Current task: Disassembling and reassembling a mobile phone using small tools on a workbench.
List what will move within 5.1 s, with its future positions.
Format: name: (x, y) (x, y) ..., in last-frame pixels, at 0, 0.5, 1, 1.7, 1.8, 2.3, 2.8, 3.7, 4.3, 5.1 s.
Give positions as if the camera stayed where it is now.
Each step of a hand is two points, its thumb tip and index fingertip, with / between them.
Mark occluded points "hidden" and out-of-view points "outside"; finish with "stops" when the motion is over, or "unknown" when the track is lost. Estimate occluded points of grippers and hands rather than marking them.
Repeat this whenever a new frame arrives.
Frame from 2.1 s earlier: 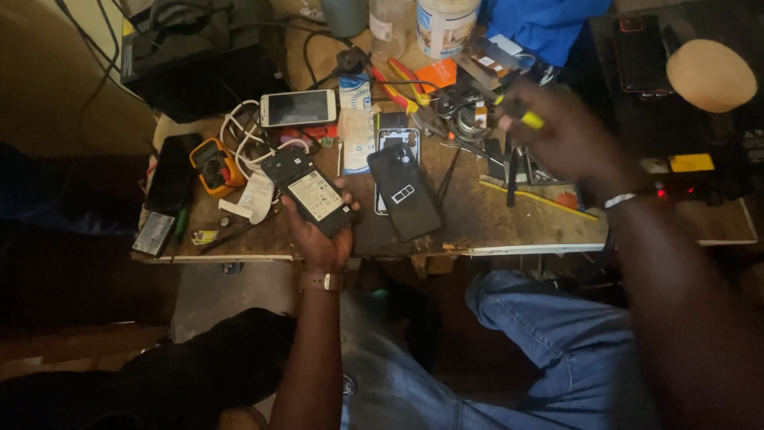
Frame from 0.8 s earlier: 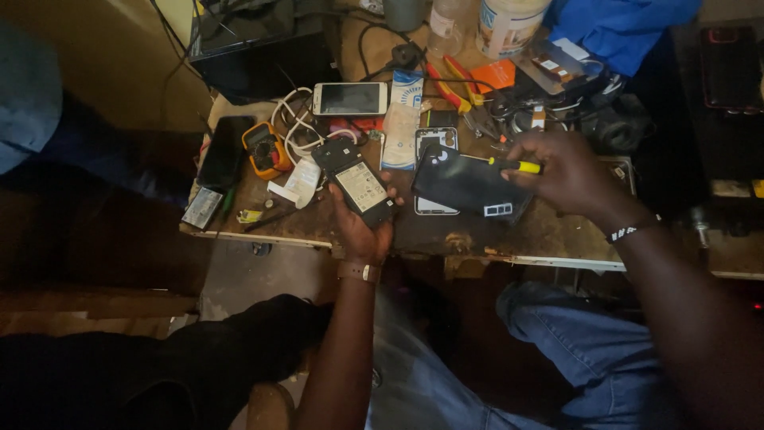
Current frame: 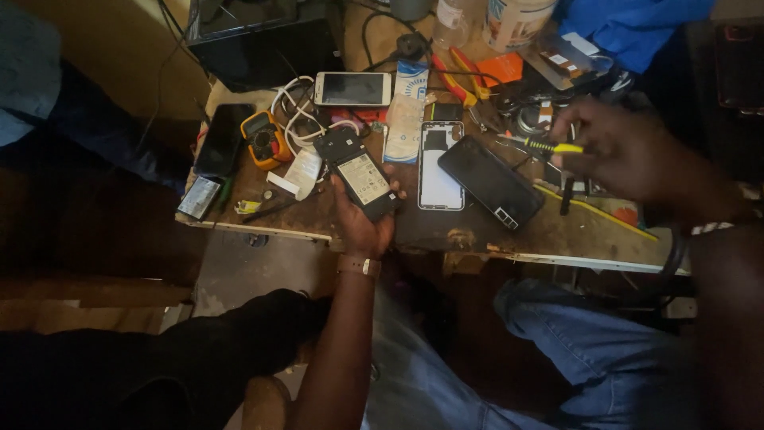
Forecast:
opened phone with white battery label: (358, 174) (363, 173) (362, 173) (361, 174) (362, 173) (388, 168) (441, 164) stops
yellow and black screwdriver: (552, 146) (543, 179) (552, 171) (549, 175) (548, 175) (569, 155) (560, 173) (532, 183) stops
left hand: (332, 178)/(368, 153) (337, 177)/(372, 158) (336, 175)/(370, 156) (336, 174)/(369, 155) (334, 174)/(368, 155) (360, 170)/(408, 154) (446, 170)/(469, 166) (456, 179)/(464, 163) stops
right hand: (557, 164)/(554, 145) (536, 174)/(543, 190) (553, 166)/(552, 179) (550, 172)/(553, 179) (550, 171)/(553, 182) (570, 139)/(568, 162) (551, 181)/(560, 180) (526, 188)/(529, 183) stops

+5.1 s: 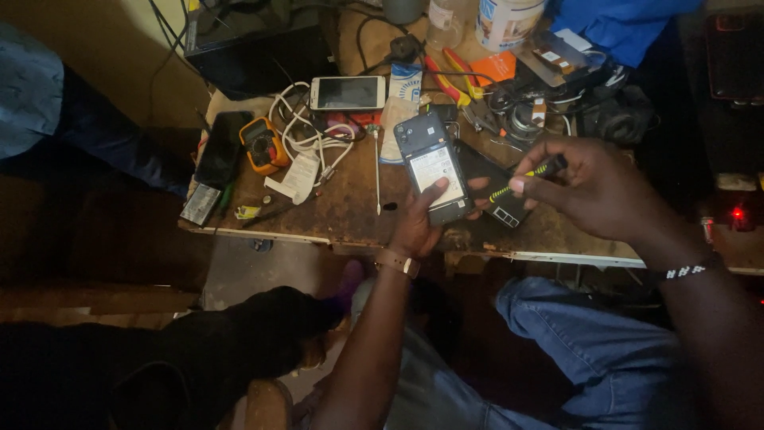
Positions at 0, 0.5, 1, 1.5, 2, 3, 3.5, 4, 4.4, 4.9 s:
yellow and black screwdriver: (521, 182) (521, 182) (521, 182) (520, 181) (510, 197) (502, 196) (503, 195) (496, 196) (510, 193) (495, 200)
left hand: (447, 179)/(457, 166) (447, 179)/(458, 167) (448, 178)/(457, 168) (447, 179)/(458, 168) (449, 180)/(460, 170) (446, 181)/(446, 165) (445, 182)/(446, 168) (445, 180)/(442, 177) (444, 181)/(446, 168) (445, 179)/(450, 168)
right hand: (514, 186)/(516, 183) (513, 187)/(515, 184) (513, 188)/(518, 181) (512, 185)/(516, 183) (509, 217)/(498, 199) (489, 214)/(468, 151) (501, 219)/(468, 146) (492, 191)/(482, 163) (491, 203)/(473, 150) (492, 190)/(492, 174)

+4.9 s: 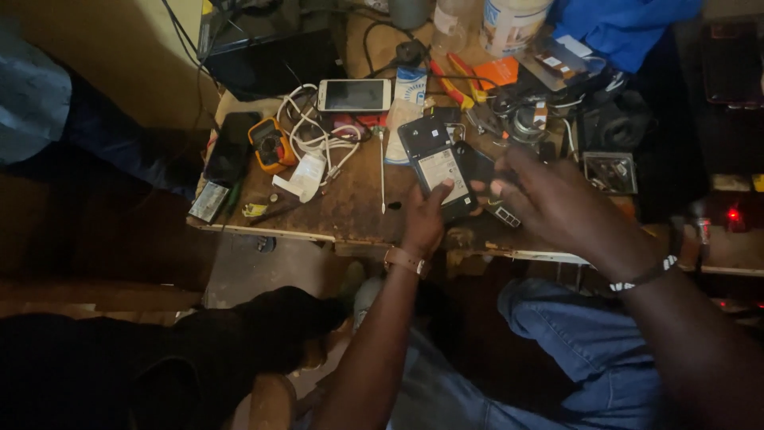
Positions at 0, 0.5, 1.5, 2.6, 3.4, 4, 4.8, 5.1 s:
opened phone with white battery label: (438, 168) (442, 168) (434, 168) (430, 175) (428, 168) (434, 171) (345, 175) (347, 178)
yellow and black screwdriver: (498, 198) (500, 196) (511, 196) (519, 190) hidden hidden hidden hidden
small SIM card tray: (507, 216) (507, 216) (507, 216) (507, 216) (513, 212) (556, 193) (562, 221) (562, 221)
left hand: (449, 179)/(454, 168) (453, 179)/(456, 170) (458, 171)/(439, 165) (422, 186)/(428, 178) (434, 175)/(444, 171) (439, 175)/(459, 174) (388, 201)/(374, 201) (324, 183)/(348, 169)
right hand: (496, 189)/(496, 174) (502, 195)/(499, 177) (499, 214)/(485, 171) (516, 210)/(512, 196) (506, 219)/(507, 199) (545, 192)/(550, 185) (534, 185)/(536, 174) (510, 179)/(531, 173)

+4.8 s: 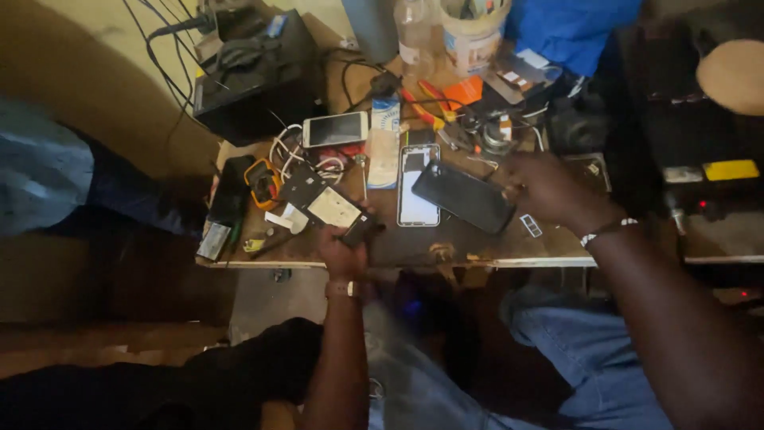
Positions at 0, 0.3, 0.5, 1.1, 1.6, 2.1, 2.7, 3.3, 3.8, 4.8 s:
opened phone with white battery label: (331, 204) (330, 207) (328, 207) (335, 205) (343, 204) (347, 204) (348, 202) (350, 204) (349, 204) (344, 206)
black smartphone: (463, 197) (457, 197) (467, 190) (514, 162) (526, 177) (536, 177) (527, 174) (530, 180) (512, 183) (516, 189)
left hand: (374, 224)/(361, 225) (307, 214)/(332, 198) (312, 214)/(330, 196) (315, 208)/(343, 185) (353, 196)/(347, 185) (350, 198)/(354, 201) (346, 198)/(350, 194) (358, 198)/(351, 191) (346, 203)/(351, 187) (321, 214)/(338, 189)
right hand: (503, 193)/(505, 183) (483, 190)/(504, 182) (513, 186)/(509, 168) (549, 169)/(535, 137) (560, 151)/(553, 142) (571, 147)/(558, 146) (548, 152)/(546, 148) (548, 162)/(546, 153) (531, 173)/(516, 163) (534, 177)/(528, 165)

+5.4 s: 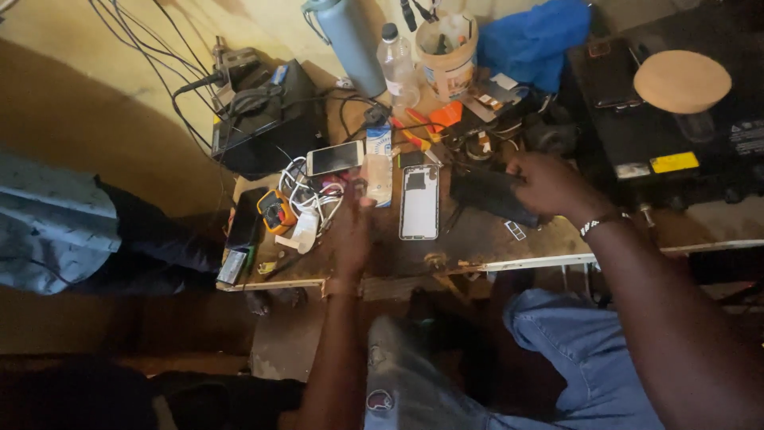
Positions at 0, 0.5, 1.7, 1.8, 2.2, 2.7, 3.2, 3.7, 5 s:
opened phone with white battery label: (359, 191) (424, 191) (424, 209) (422, 216) (425, 209) (421, 213) (405, 220) stops
black smartphone: (497, 193) (502, 191) (488, 209) (480, 210) (461, 197) (438, 209) (416, 208) stops
phone back cover with white inside: (419, 203) hidden hidden hidden (433, 243) (440, 251) (407, 229) (399, 227) (402, 223)
left hand: (368, 191)/(352, 172) (444, 204)/(408, 186) (448, 210)/(402, 199) (430, 208)/(400, 206) (428, 195)/(419, 188) (423, 206)/(417, 196) (400, 212)/(401, 201) (375, 205)/(380, 189) (394, 211)/(368, 188)
right hand: (516, 190)/(511, 179) (519, 187)/(513, 182) (493, 203)/(494, 193) (489, 209)/(486, 199) (463, 211)/(473, 196) (431, 212)/(434, 183) (413, 249)/(408, 205) (415, 252)/(414, 215) (430, 242)/(416, 210)

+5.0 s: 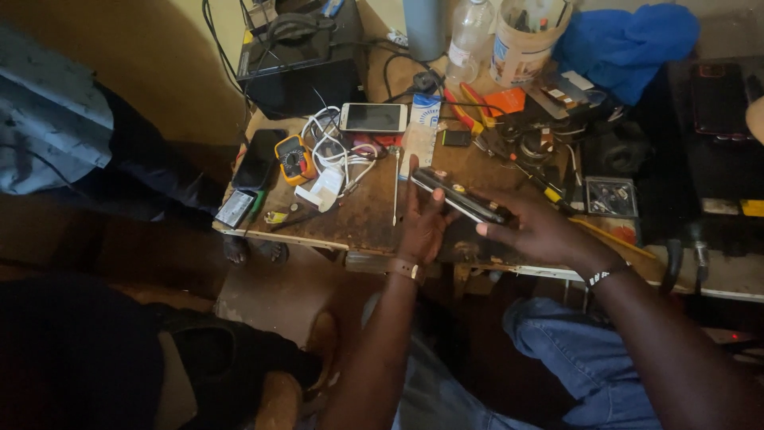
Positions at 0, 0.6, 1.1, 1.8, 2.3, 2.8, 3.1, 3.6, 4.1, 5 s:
small SIM card tray: (556, 239) (556, 239) (556, 239) (553, 217) (509, 204) (484, 214) (482, 203) (494, 202) (518, 201) hidden
phone back cover with white inside: (452, 203) (461, 201) (455, 204) (460, 208) (462, 212) (460, 207) (458, 208) (460, 207) (461, 206) (461, 222)
left hand: (442, 189)/(412, 157) (450, 186)/(416, 157) (451, 191)/(411, 158) (461, 200)/(415, 155) (461, 201)/(422, 157) (451, 195)/(410, 159) (454, 194)/(415, 162) (460, 196)/(413, 161) (462, 195)/(413, 161) (456, 211)/(425, 167)
right hand: (480, 231)/(470, 193) (483, 208)/(477, 193) (530, 201)/(544, 197) (550, 227)/(548, 218) (509, 195)/(508, 189) (486, 211)/(483, 198) (496, 201)/(490, 196) (502, 198)/(494, 198) (495, 209)/(490, 203) (488, 226)/(495, 214)

